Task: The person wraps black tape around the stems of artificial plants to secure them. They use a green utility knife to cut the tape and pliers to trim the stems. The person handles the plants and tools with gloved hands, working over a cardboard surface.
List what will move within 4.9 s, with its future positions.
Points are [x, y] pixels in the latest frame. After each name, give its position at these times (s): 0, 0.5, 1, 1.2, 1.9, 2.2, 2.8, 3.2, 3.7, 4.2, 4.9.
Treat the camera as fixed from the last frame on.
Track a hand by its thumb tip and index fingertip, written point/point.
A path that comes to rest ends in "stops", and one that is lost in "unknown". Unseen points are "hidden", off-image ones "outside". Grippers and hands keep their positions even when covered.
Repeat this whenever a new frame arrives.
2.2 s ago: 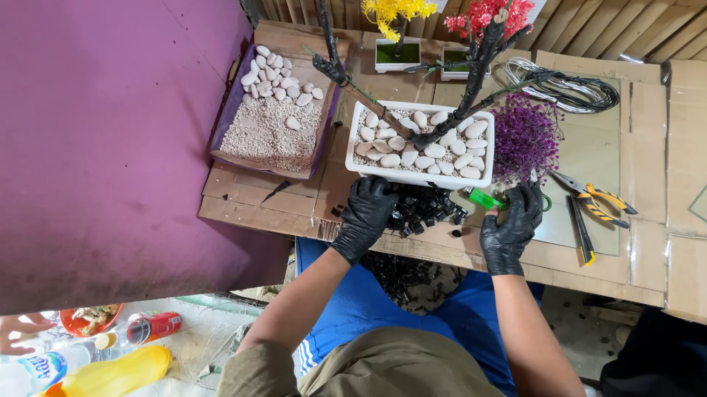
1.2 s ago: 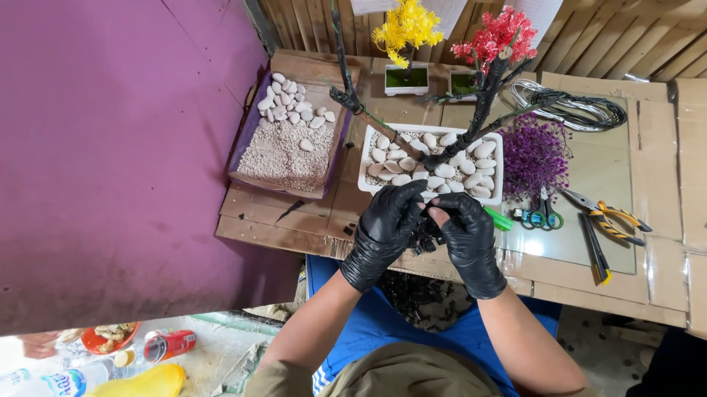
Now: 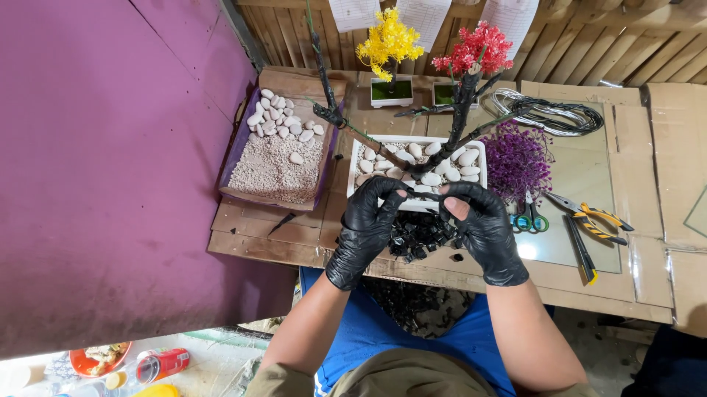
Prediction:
black plastic tape strip: [424, 195] [422, 192] [415, 187] [415, 188] [435, 179] [440, 177] [440, 180] [444, 194] [456, 182] [478, 200] [437, 242]
left hand: [404, 188]/[407, 188] [385, 180]/[389, 183] [358, 176]/[367, 181] [350, 178]/[361, 182] [310, 179]/[318, 180] [297, 187]/[304, 188] [293, 186]/[301, 187] [336, 191]/[340, 167] [424, 201]/[437, 203] [413, 222]/[411, 204] [421, 237]/[427, 243]
right hand: [448, 196]/[444, 194] [465, 201]/[471, 203] [479, 193]/[476, 188] [485, 191]/[481, 185] [561, 180]/[560, 171] [578, 180]/[577, 173] [598, 179]/[598, 173] [529, 167]/[521, 155] [566, 157]/[556, 149] [582, 174]/[582, 159] [444, 230]/[442, 228]

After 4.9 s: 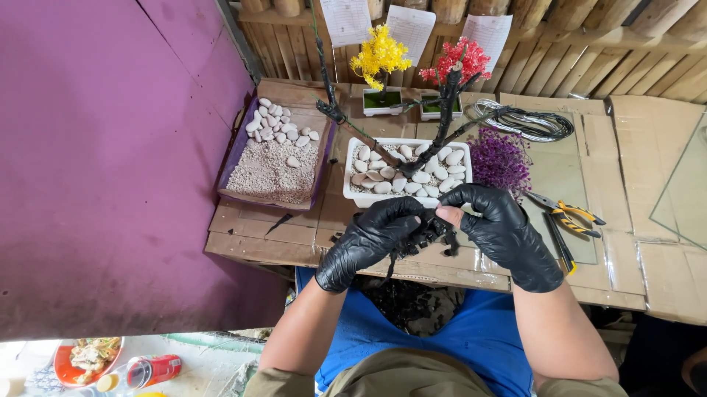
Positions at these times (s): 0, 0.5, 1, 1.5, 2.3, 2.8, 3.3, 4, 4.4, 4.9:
black plastic tape strip: [430, 219] [433, 216] [429, 213] [424, 209] [432, 219] [430, 226] [428, 234] [455, 239] [422, 251] [419, 249]
left hand: [415, 215]/[421, 220] [429, 223]/[425, 231] [414, 225]/[409, 233] [386, 203]/[399, 184] [417, 218]/[417, 224] [427, 220]/[429, 222] [417, 220]/[420, 220] [434, 181]/[436, 174] [441, 175]/[443, 167] [384, 206]/[383, 202]
right hand: [436, 208]/[434, 207] [443, 204]/[440, 211] [457, 206]/[456, 207] [453, 208]/[452, 212] [452, 224]/[457, 200] [456, 185]/[421, 197] [428, 225]/[427, 230] [467, 209]/[466, 205] [405, 231]/[402, 224] [419, 227]/[416, 227]

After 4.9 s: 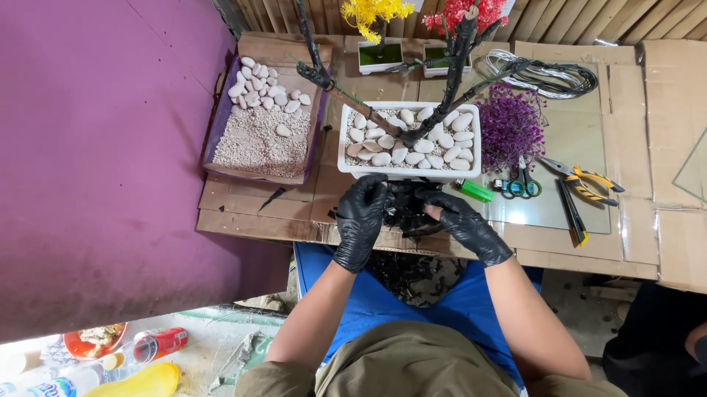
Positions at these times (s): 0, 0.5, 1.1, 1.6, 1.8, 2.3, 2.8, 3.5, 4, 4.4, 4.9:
black plastic tape strip: [422, 228] [455, 220] [461, 209] [475, 217] [477, 212] [474, 200] [466, 211] [462, 223] [448, 221] [445, 208] [451, 164]
left hand: [384, 182]/[383, 177] [368, 187]/[368, 175] [441, 204]/[449, 192] [461, 231]/[467, 228] [456, 232]/[460, 231] [423, 211]/[432, 219] [420, 207]/[425, 218] [460, 217]/[461, 215] [443, 204]/[443, 201] [439, 184]/[436, 183] [452, 148]/[449, 143]
right hand: [423, 205]/[419, 204] [479, 185]/[481, 183] [473, 192]/[466, 193] [538, 157]/[529, 158] [553, 157]/[542, 157] [590, 176]/[584, 171] [577, 214]/[574, 212] [531, 214]/[527, 181] [444, 215]/[443, 210] [446, 198]/[444, 198] [447, 155]/[446, 158]

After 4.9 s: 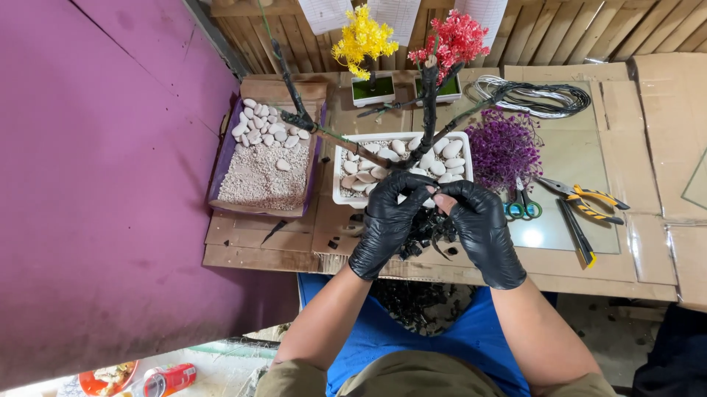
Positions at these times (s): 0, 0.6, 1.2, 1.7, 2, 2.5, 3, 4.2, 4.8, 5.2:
black plastic tape strip: [434, 198] [437, 180] [437, 178] [438, 180] [444, 181] [449, 183] [448, 185] [442, 135] [462, 192] [434, 206]
left hand: [435, 183]/[431, 178] [412, 143]/[413, 126] [430, 146]/[427, 116] [425, 148]/[428, 122] [420, 148]/[425, 126] [430, 148]/[426, 131] [430, 150]/[423, 132] [429, 137]/[423, 136] [422, 160]/[397, 129] [434, 197]/[432, 194]
right hand: [429, 191]/[428, 194] [435, 145]/[436, 151] [424, 137]/[430, 150] [426, 143]/[432, 149] [429, 148]/[432, 148] [432, 151]/[435, 151] [432, 159]/[432, 161] [425, 131]/[425, 128] [453, 172]/[443, 164] [433, 214]/[430, 212]

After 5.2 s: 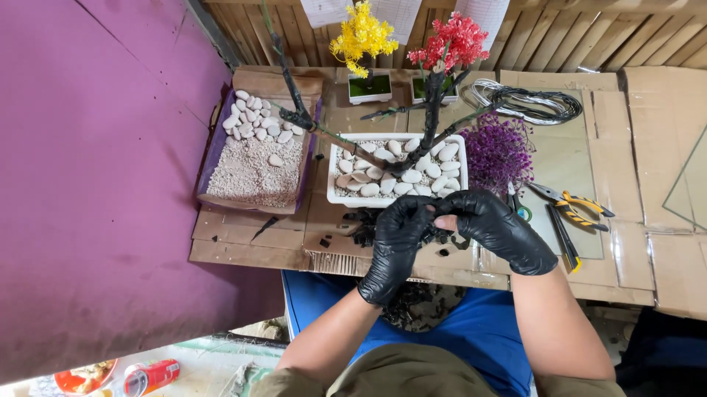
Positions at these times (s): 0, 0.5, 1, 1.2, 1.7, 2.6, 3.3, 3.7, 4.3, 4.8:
black plastic tape strip: [433, 212] [413, 231] [409, 253] [413, 255] [422, 246] [404, 253] [404, 254] [410, 275] [419, 267] hidden
left hand: [433, 203]/[431, 200] [393, 222]/[390, 230] [392, 251]/[407, 240] [405, 249]/[409, 246] [397, 256]/[398, 251] [398, 260]/[402, 260] [405, 265]/[406, 266] [407, 274]/[412, 265] [396, 216]/[397, 213] [389, 215]/[388, 215]
right hand: [431, 220]/[429, 218] [432, 235]/[427, 241] [412, 253]/[416, 265] [410, 253]/[408, 265] [458, 230]/[452, 226] [409, 246]/[403, 250] [411, 258]/[407, 257] [420, 274]/[419, 267] [418, 260]/[414, 261] [399, 240]/[395, 243]

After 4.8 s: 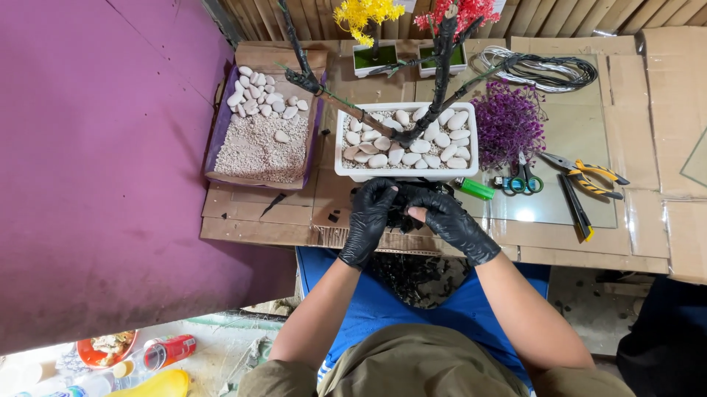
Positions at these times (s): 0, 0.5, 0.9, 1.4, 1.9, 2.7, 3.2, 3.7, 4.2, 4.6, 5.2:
black plastic tape strip: hidden hidden hidden [420, 198] [433, 209] [446, 129] [444, 98] [440, 103] [440, 108] [442, 113] [447, 122]
left hand: [398, 184]/[397, 185] [373, 183]/[373, 182] [394, 188]/[394, 178] [393, 192]/[394, 182] [430, 202]/[431, 201] [430, 111]/[435, 105] [439, 80]/[435, 67] [440, 91]/[438, 87] [442, 100]/[437, 91] [444, 94]/[437, 97] [441, 104]/[436, 102]
right hand: [408, 209]/[405, 212] [408, 199]/[407, 202] [414, 201]/[413, 204] [435, 197]/[435, 194] [427, 209]/[427, 202] [449, 134]/[453, 134] [456, 100]/[457, 107] [444, 104]/[445, 114] [446, 108]/[447, 115] [442, 110]/[446, 115] [450, 118]/[452, 122]

